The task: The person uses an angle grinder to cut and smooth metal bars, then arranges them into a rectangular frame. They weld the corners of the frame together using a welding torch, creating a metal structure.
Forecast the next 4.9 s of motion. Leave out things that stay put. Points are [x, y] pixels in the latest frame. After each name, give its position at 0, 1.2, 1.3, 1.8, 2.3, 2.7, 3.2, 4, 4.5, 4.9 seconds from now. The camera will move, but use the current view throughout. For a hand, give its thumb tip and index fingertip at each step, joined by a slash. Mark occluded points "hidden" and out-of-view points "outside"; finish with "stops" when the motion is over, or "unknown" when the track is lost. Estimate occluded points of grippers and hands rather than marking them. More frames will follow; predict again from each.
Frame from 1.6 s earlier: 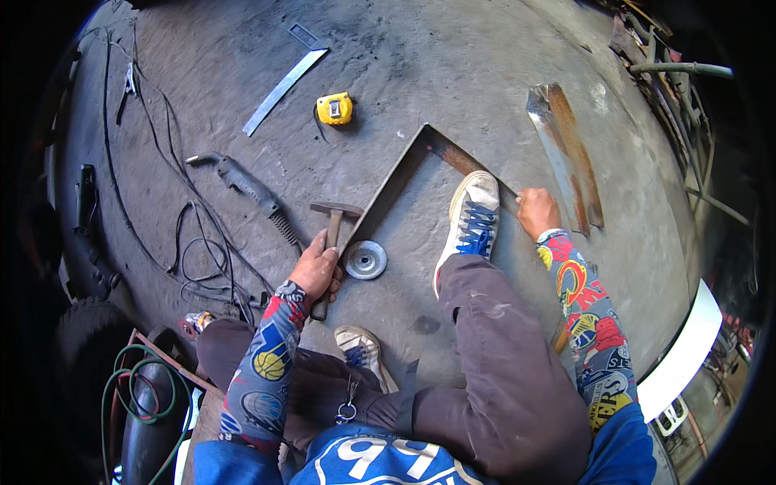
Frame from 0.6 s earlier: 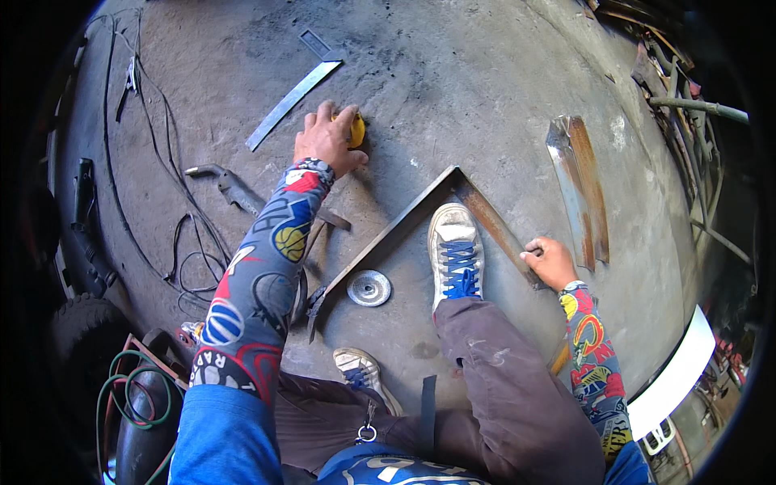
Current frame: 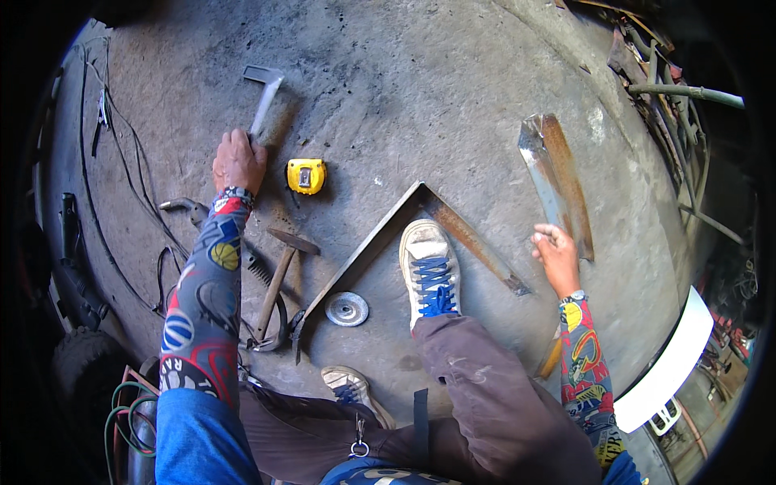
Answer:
L-shaped angle iron frame piece: [421, 190] [421, 190] [421, 190] [421, 190] [423, 189] [405, 174] [391, 176] [400, 356] [410, 266] [407, 267]
steel try square: [264, 107] [396, 199] [395, 199] [393, 185] [251, 153] [255, 160] stops
left hand: [252, 141]/[244, 135] [367, 219]/[369, 212] [368, 219]/[370, 212] [364, 207]/[365, 199] [249, 195]/[244, 203] [253, 274]/[247, 285] [238, 259]/[238, 264] [223, 295]/[220, 287] [193, 372]/[196, 368] [233, 219]/[227, 218]
right hand: [535, 235]/[534, 228] [454, 195]/[454, 186] [454, 195]/[454, 186] [464, 184]/[466, 180] [477, 237]/[484, 229] [473, 214]/[479, 207] [473, 220]/[480, 219] [547, 338]/[557, 341] [450, 289]/[471, 273] [459, 287]/[471, 274]

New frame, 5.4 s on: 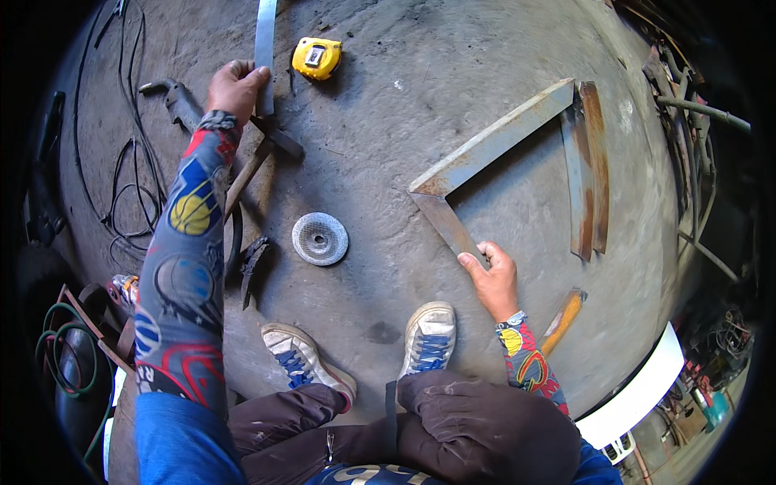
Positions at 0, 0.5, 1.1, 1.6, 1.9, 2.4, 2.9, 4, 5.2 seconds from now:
L-shaped angle iron frame piece: [424, 190] [419, 183] [419, 185] [422, 188] [422, 186] [421, 186] [419, 185] [389, 176] [359, 79]
steel try square: [264, 36] [374, 196] [407, 212] [413, 217] [414, 216] [411, 215] [410, 215] [378, 258] [378, 258]
welding torch: [186, 107] [186, 107] [186, 107] [186, 107] [186, 107] [186, 107] [186, 107] [185, 111] [151, 177]
left hand: [267, 69]/[259, 73] [394, 251]/[388, 235] [441, 259]/[440, 248] [445, 263]/[441, 257] [447, 265]/[443, 261] [445, 262]/[439, 260] [443, 264]/[441, 257] [213, 119]/[197, 129] [250, 291]/[207, 255]
right hand: [459, 256]/[474, 255] [454, 249]/[463, 250] [442, 245]/[454, 242] [440, 249]/[453, 242] [440, 249]/[452, 243] [439, 247]/[451, 242] [437, 245]/[452, 239] [420, 245]/[441, 223] [407, 193]/[434, 185]

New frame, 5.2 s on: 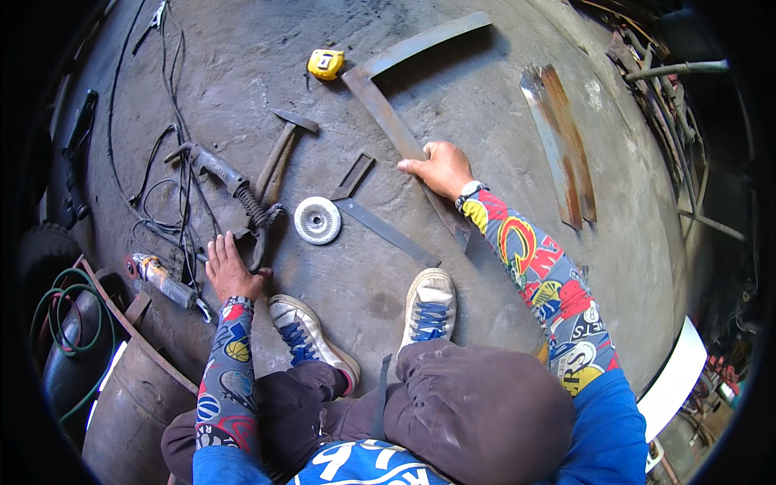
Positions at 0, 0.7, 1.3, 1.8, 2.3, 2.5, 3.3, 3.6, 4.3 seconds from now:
L-shaped angle iron frame piece: [356, 76] [367, 48] [388, 33] [391, 43] [382, 38] [384, 26] [386, 25] [397, 34] [413, 51]
steel try square: [378, 227] [373, 227] [499, 172] stops
welding torch: [218, 169] [218, 169] [218, 169] [218, 169] [218, 169] [218, 169] [218, 169] [218, 169] [260, 105]
welding ground clamp: [262, 230] [262, 230] [262, 230] [269, 234] [297, 230] [297, 233] [299, 227] [297, 235] [297, 235]
left hand: [262, 272]/[226, 233] [357, 232]/[357, 202] [289, 251]/[296, 244] [275, 260]/[242, 228] [301, 257]/[273, 230] [301, 261]/[273, 236] [306, 251]/[279, 233] [233, 167]/[218, 176] [274, 102]/[270, 97]
right hand: [400, 169]/[425, 167] [378, 122]/[397, 138] [378, 116]/[393, 126] [378, 136]/[395, 143] [361, 129]/[369, 139] [355, 114]/[362, 124] [353, 114]/[354, 120] [355, 122]/[361, 133] [368, 123]/[386, 113]

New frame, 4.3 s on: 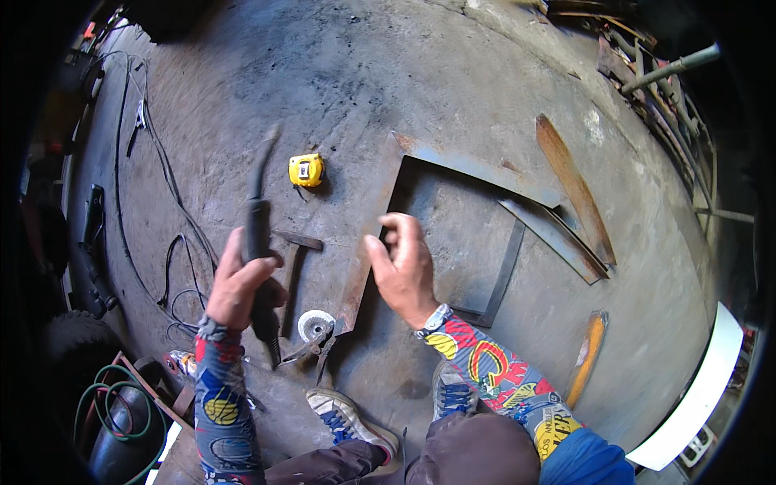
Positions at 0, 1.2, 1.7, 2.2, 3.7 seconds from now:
welding torch: [257, 236] [334, 197] [333, 196] [335, 194] [248, 213]
left hand: [268, 249]/[264, 232] [348, 197]/[344, 216] [347, 197]/[346, 216] [350, 196]/[346, 216] [302, 263]/[297, 260]
right hand: [366, 243]/[382, 226] [346, 203]/[367, 175] [347, 204]/[367, 177] [349, 202]/[365, 175] outside

